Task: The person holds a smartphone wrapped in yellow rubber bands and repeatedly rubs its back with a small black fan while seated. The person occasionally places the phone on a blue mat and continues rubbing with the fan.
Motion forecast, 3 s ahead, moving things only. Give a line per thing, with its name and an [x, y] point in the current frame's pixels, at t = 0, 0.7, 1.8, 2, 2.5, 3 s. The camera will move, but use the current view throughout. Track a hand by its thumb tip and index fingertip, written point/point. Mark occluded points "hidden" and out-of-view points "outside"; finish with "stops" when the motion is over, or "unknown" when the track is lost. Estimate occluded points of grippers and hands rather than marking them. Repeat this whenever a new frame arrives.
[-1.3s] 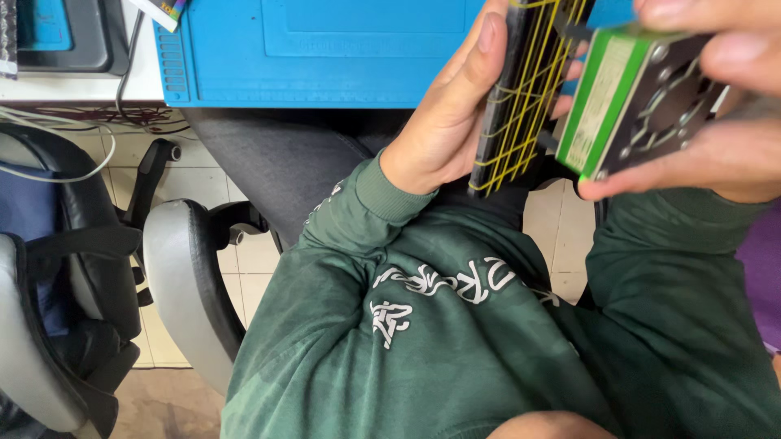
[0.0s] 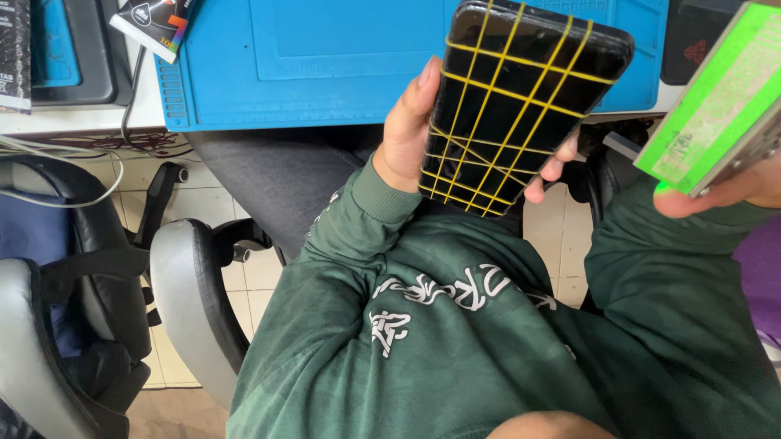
smartphone wrapped in yellow rubber bands: [515, 110] [485, 97] [492, 77] [523, 97] [447, 51] [324, 28]
small black and green fan: [726, 104] [702, 98] [638, 140] [648, 92] [657, 2] hidden
left hand: [423, 65]/[551, 85] [409, 13]/[540, 31] [408, 34]/[490, 20] [465, 41]/[530, 45] [371, 1]/outside outside
right hand: [686, 137]/[689, 61] [643, 191]/[628, 82] [608, 200]/[668, 111] [612, 189]/[671, 68] [618, 117]/[662, 1] [456, 53]/outside

